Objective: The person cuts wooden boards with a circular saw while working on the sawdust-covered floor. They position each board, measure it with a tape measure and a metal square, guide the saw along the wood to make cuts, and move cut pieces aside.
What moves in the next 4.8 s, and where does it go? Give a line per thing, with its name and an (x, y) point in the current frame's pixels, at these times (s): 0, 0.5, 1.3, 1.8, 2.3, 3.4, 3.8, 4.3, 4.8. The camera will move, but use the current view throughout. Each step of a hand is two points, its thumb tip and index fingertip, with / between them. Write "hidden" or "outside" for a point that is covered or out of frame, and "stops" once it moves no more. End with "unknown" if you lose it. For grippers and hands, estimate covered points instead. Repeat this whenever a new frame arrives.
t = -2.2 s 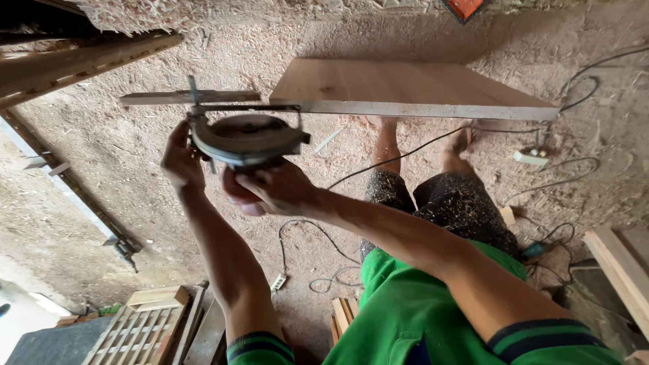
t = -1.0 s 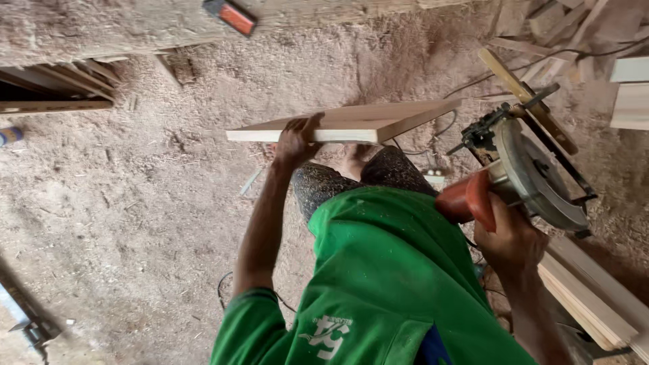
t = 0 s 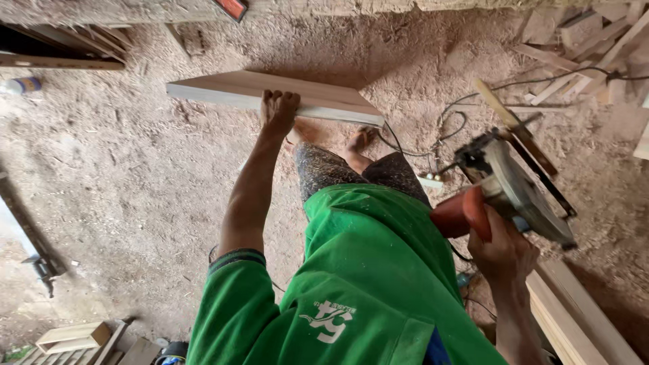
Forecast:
red circular saw with wooden guide: (512, 193) (416, 157) (400, 157) (393, 150) (375, 149) (315, 144) (297, 141) (274, 134) (254, 128)
left hand: (294, 102)/(297, 97) (347, 144)/(334, 123) (358, 152)/(337, 127) (350, 148)/(341, 124) (331, 146)/(323, 123) (275, 142)/(268, 118) (261, 141)/(253, 116) (241, 131)/(230, 108) (222, 124)/(211, 102)
right hand: (479, 223)/(485, 203) (412, 200)/(408, 180) (403, 208)/(396, 187) (398, 202)/(392, 183) (380, 201)/(373, 179) (315, 188)/(311, 173) (294, 186)/(289, 168) (268, 181)/(264, 160) (247, 174)/(242, 151)

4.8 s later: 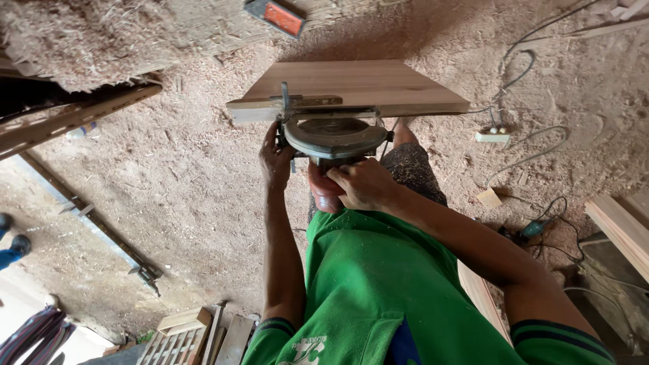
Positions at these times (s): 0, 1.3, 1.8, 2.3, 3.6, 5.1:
red circular saw with wooden guide: (331, 142) (283, 143) (264, 144) (220, 149) (604, 134) hidden
wide wooden board: (347, 87) (347, 87) (347, 87) (347, 87) (347, 87) (320, 135)
left hand: (295, 143)/(278, 121) (246, 141)/(231, 122) (227, 141)/(212, 123) (173, 153)/(165, 132) (535, 139)/(623, 84) (411, 145)/(402, 142)
right hand: (339, 194)/(330, 173) (282, 192)/(276, 177) (264, 193)/(256, 177) (217, 210)/(202, 182) (532, 170)/(521, 151) outside

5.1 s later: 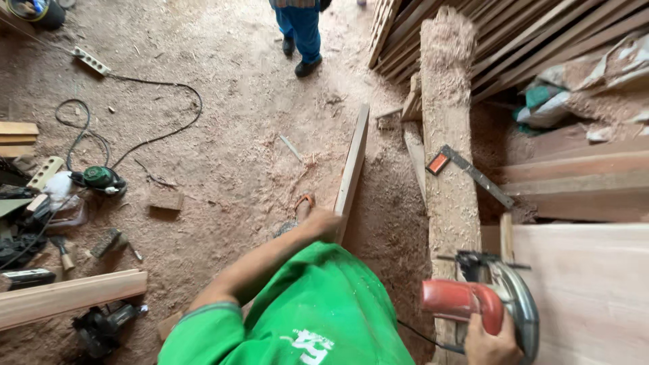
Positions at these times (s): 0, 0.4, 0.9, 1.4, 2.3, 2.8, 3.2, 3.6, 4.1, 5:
red circular saw with wooden guide: (492, 301) (516, 329) (526, 268) stops
wide wooden board: (352, 172) (350, 176) (350, 176) (350, 176) (353, 196) (356, 156) (354, 173) (358, 171) (365, 168) (357, 158)
left hand: (334, 234)/(336, 228) (275, 255)/(273, 255) (262, 262)/(257, 249) (144, 262)/(141, 260) (346, 222)/(347, 213) (348, 207)/(351, 204) (321, 229)/(316, 220) (346, 219)/(341, 220) (363, 213)/(352, 212) (350, 198)/(352, 197)
right hand: (475, 307)/(490, 301) (497, 313)/(504, 298) (454, 281)/(456, 275) unknown

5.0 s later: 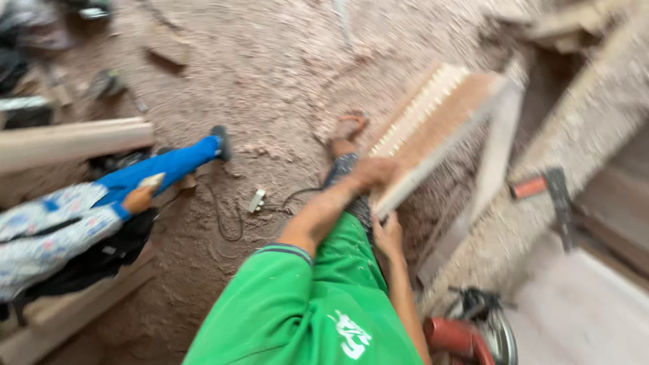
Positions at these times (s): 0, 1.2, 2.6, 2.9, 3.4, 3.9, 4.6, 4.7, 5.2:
red circular saw with wooden guide: (472, 333) (472, 333) outside outside outside outside outside outside outside
wide wooden board: (431, 132) (430, 192) (428, 167) (419, 174) (400, 186) (416, 162) (418, 155) (414, 164) (408, 182)
left hand: (397, 175)/(399, 169) (442, 225)/(445, 205) (417, 220)/(415, 184) (419, 217)/(403, 204) (397, 226)/(401, 191) (386, 230)/(381, 201) (386, 228)/(381, 207) (384, 229)/(381, 209) (383, 240)/(382, 221)
right hand: (370, 208)/(383, 203) (377, 269)/(387, 267) outside outside (317, 266)/(356, 240) (293, 241)/(315, 195) (278, 235)/(282, 227) (341, 265)/(344, 260) outside

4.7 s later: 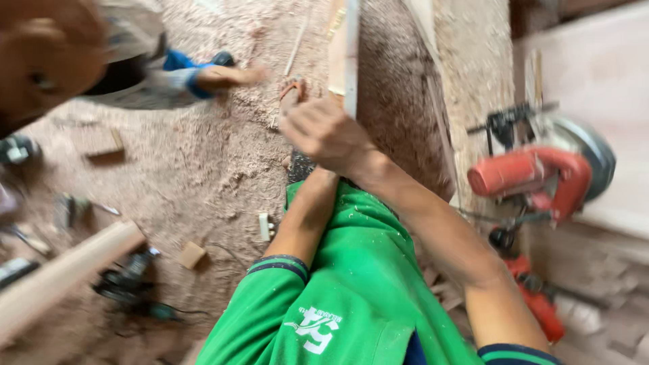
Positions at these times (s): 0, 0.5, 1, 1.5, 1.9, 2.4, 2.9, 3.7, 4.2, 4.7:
red circular saw with wooden guide: (542, 167) (541, 181) (520, 207) (376, 273) (325, 217) (318, 200) (319, 194) (330, 192) (329, 185) (336, 174)
wide wooden board: (345, 56) (355, 76) (349, 61) (339, 59) (352, 64) (361, 67) stops
left hand: (362, 128)/(345, 113) (370, 139)/(354, 122) (353, 123)/(343, 129) (342, 83)/(336, 109) (343, 140)/(343, 121) (327, 172)/(341, 141) (327, 163)/(342, 141) (337, 159)/(349, 143) (338, 150)/(346, 135) (344, 137)/(353, 122)
right hand: (298, 129)/(294, 119) (554, 216)/(586, 200) (514, 205)/(530, 189) (342, 292)/(369, 274) (294, 224)/(318, 210) (293, 215)/(317, 195) (296, 213)/(310, 201) (312, 213)/(323, 201) (302, 210)/(317, 195) (312, 195)/(327, 181)

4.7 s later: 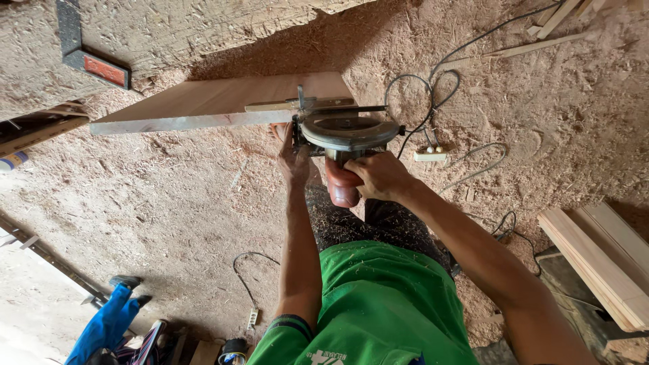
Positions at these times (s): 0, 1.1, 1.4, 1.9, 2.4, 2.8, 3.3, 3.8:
red circular saw with wooden guide: (348, 137) (309, 139) (298, 139) (276, 140) (243, 143) (218, 145) (198, 148) (175, 150)
left hand: (304, 139)/(290, 118) (268, 141)/(256, 120) (257, 145)/(245, 122) (235, 137)/(223, 122) (206, 141)/(195, 127) (179, 148)/(173, 128) (164, 150)/(152, 131) (139, 151)/(133, 132)
right hand: (360, 185)/(347, 168) (311, 184)/(306, 174) (297, 186)/(295, 172) (278, 190)/(275, 174) (246, 190)/(240, 178) (222, 188)/(217, 182) (200, 192)/(190, 181) (177, 194)/(166, 182)

